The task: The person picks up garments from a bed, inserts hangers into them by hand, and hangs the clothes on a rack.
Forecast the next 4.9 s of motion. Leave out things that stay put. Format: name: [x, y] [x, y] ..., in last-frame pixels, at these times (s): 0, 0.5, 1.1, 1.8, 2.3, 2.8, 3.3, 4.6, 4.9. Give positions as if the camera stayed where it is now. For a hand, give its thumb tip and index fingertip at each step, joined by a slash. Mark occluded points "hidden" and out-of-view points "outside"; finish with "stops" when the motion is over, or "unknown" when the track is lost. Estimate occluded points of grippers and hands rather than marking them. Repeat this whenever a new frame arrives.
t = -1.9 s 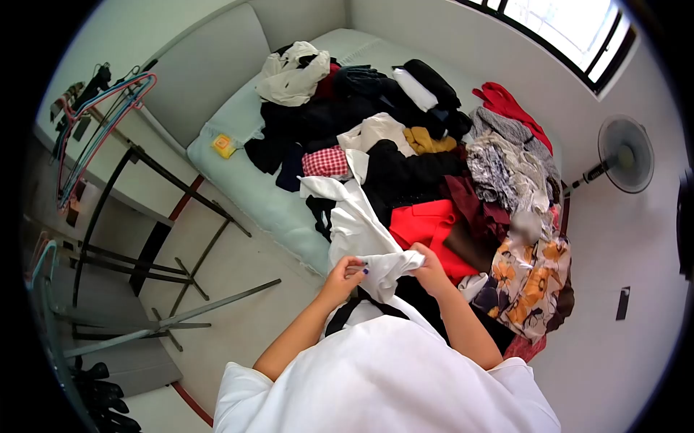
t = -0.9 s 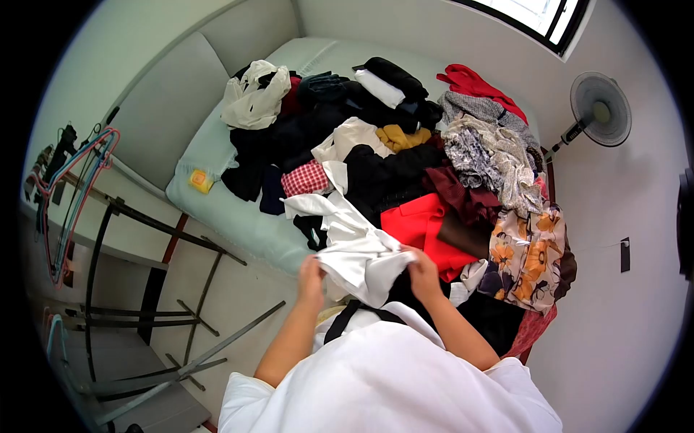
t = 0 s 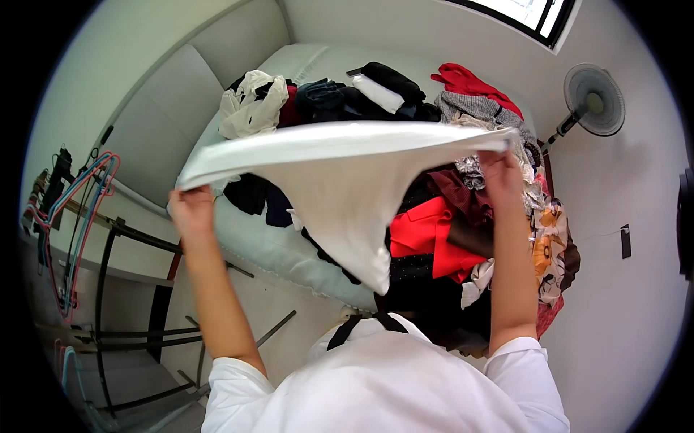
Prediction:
white long-sleeved top: [347, 189] [373, 232] [371, 253] [369, 268] [346, 283] [332, 260] [360, 252] outside outside
left hand: [179, 185]/[183, 173] [274, 277]/[280, 273] [335, 291]/[320, 281] [369, 289]/[368, 281] [341, 313]/[349, 304] [305, 273]/[296, 246] [316, 297]/[318, 280] outside outside
right hand: [508, 146]/[497, 137] [509, 242]/[504, 236] [413, 304]/[411, 298] [455, 334]/[468, 320] [365, 280]/[368, 279] [359, 253]/[341, 253] [407, 223]/[388, 223] outside outside

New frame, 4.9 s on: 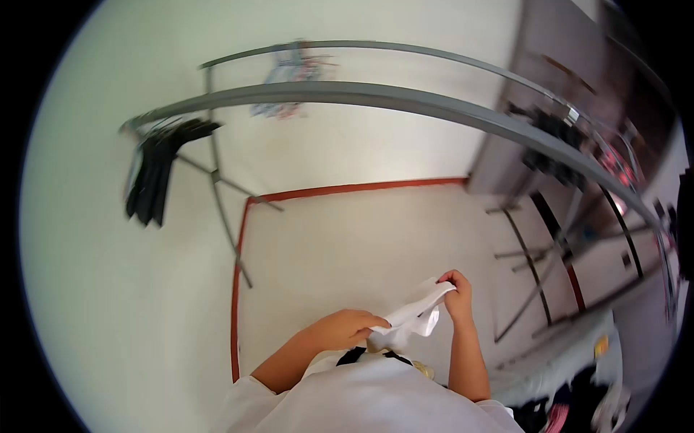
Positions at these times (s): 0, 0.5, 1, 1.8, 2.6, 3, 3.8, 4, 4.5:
white long-sleeved top: [410, 316] [328, 273] [290, 263] [168, 280] [120, 265] [121, 254] [128, 255] [128, 258] [125, 263]
thin pale pink hanger: hidden hidden hidden hidden hidden hidden [144, 157] [144, 152] [122, 151]
bunch of thin pastel hangers: [134, 168] [134, 168] [134, 168] [134, 168] [132, 155] [122, 156] [129, 160] stops
bunch of thick black hangers: [157, 168] [157, 168] [157, 168] [157, 168] [176, 170] [173, 178] [182, 176] stops
left hand: [368, 329]/[385, 326] [299, 308]/[307, 294] [286, 308]/[282, 297] [158, 289]/[152, 284] [124, 280]/[120, 275] [122, 268]/[120, 263] [127, 267]/[125, 263] [128, 272]/[125, 267] [125, 274]/[122, 269]
right hand: [448, 288]/[442, 282] [346, 237]/[342, 240] [293, 229]/[286, 230] [169, 258]/[169, 255] [124, 186]/[139, 171] [123, 188]/[138, 172] [146, 161]/[142, 155] [144, 149]/[145, 143] [123, 149]/[125, 146]

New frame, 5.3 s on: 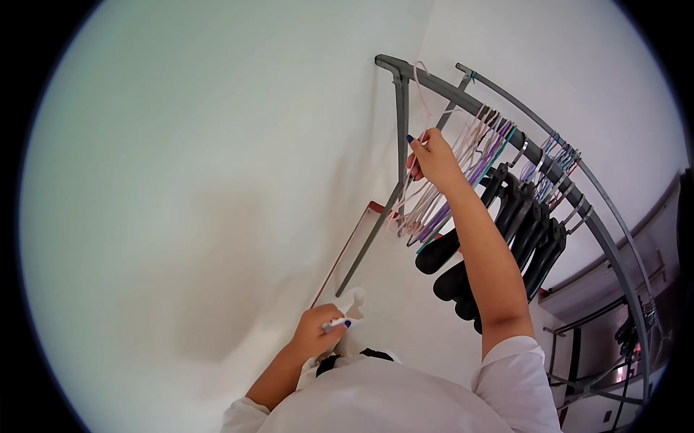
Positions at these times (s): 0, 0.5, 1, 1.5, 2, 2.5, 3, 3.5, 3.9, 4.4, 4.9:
white long-sleeved top: [349, 319] [361, 303] [386, 275] [373, 291] [366, 283] [385, 250] [396, 266] [396, 269] [398, 268] [400, 273] [417, 261]
thin pale pink hanger: [419, 146] [424, 147] [423, 144] [403, 151] [392, 146] [397, 138] [396, 129] [409, 150] [405, 150] stops
bunch of thin pastel hangers: [461, 173] [461, 173] [461, 173] [461, 173] [461, 173] [482, 147] [487, 150] [484, 160] stops
left hand: [344, 326]/[342, 322] [391, 235]/[386, 215] [394, 231]/[394, 224] [379, 229]/[371, 222] [372, 210]/[376, 215] [379, 202]/[388, 206] [388, 202]/[398, 203] [401, 214]/[408, 207] [403, 224]/[407, 211] [409, 232]/[411, 212] [421, 227]/[421, 209]
right hand: [411, 141]/[419, 144] [419, 132]/[422, 136] [429, 117]/[428, 119] [400, 132]/[401, 134] [388, 173]/[398, 164] [410, 214]/[410, 194] [415, 213]/[415, 193] [424, 225]/[423, 212] [420, 225]/[420, 213] [427, 223]/[426, 217] [431, 220]/[428, 210]

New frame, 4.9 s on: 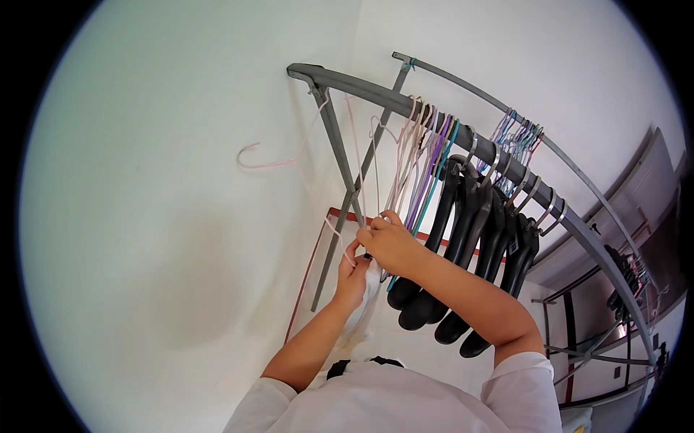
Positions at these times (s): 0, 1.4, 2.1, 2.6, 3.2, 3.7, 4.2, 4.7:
white long-sleeved top: [367, 294] outside outside outside outside outside outside [400, 426]
thin pale pink hanger: [331, 179] [349, 392] [442, 413] [461, 409] [491, 394] [477, 403] [438, 415] [401, 421]
bunch of thin pastel hangers: [418, 173] [388, 221] stops
left hand: [364, 257]/[362, 235] [276, 421]/[274, 405] outside outside outside [434, 428]/[444, 421] [417, 430]/[419, 425] [400, 428]/[398, 429]
right hand: [373, 249]/[366, 239] [354, 411]/[353, 401] [460, 403]/[458, 406] [475, 400]/[476, 401] [502, 387]/[502, 389] [472, 405]/[471, 404] [475, 397]/[483, 390] [401, 389]/[393, 387]

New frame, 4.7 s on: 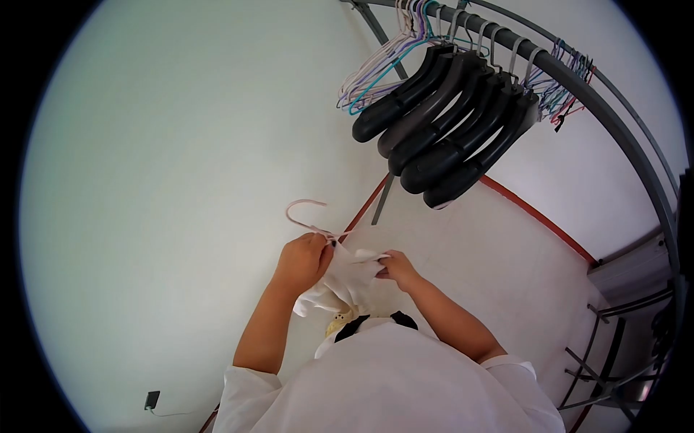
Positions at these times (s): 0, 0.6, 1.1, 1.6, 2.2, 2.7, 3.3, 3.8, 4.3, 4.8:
white long-sleeved top: [347, 281] [361, 283] [365, 286] [366, 292] [390, 291] [400, 290] [395, 278] [399, 283] [405, 312] [408, 345]
thin pale pink hanger: [331, 238] [324, 276] [323, 273] [313, 285] [345, 304] [370, 296] [375, 270] [396, 269] [418, 299] [444, 333]
left hand: [327, 248]/[324, 246] [321, 287]/[322, 278] [321, 286]/[318, 281] [318, 298]/[317, 291] [352, 300]/[359, 298] [371, 296]/[372, 293] [379, 273]/[379, 273] [361, 260]/[371, 257] [378, 296]/[396, 270] [402, 300]/[408, 292]
right hand: [378, 258]/[375, 256] [411, 239]/[408, 240] [428, 231]/[412, 249] [416, 252]/[412, 255] [423, 261]/[424, 254] [429, 272]/[434, 261] [416, 280]/[417, 261] [447, 302]/[462, 291] [434, 352]/[443, 351] [442, 383]/[454, 384]

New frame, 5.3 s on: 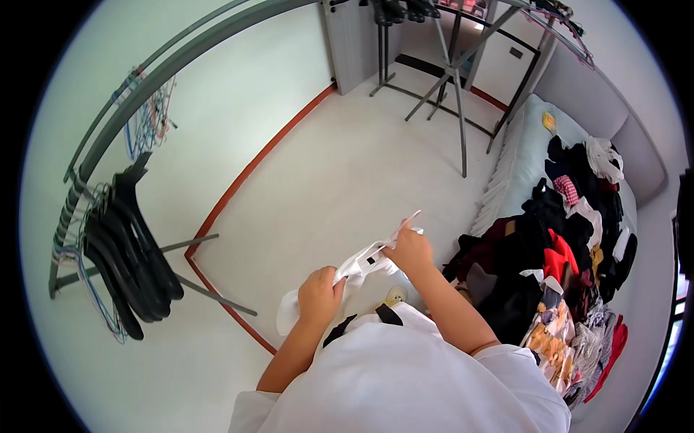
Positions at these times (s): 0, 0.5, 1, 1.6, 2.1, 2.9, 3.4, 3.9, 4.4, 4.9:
white long-sleeved top: [358, 271] [437, 219] [455, 196] [432, 179] [445, 143] [429, 119] [431, 123] [472, 95] [483, 64] [485, 45]
thin pale pink hanger: [388, 242] [451, 207] [472, 180] [452, 165] [472, 118] [463, 93] [439, 86] [477, 52] [473, 26] [496, 12]
left hand: [342, 280]/[335, 276] [394, 237]/[392, 234] [422, 192]/[416, 188] [406, 149]/[397, 152] [378, 127]/[379, 119] [357, 107]/[357, 92] [404, 92]/[401, 89] [440, 60]/[438, 61] [442, 39]/[439, 40] [459, 10]/[459, 8]
right hand: [387, 250]/[406, 234] [476, 198]/[479, 190] [486, 191]/[493, 181] [470, 185]/[475, 184] [503, 142]/[510, 143] [491, 118]/[499, 121] [469, 109]/[477, 114] [505, 66]/[508, 70] [503, 39]/[505, 42] [515, 28]/[516, 29]

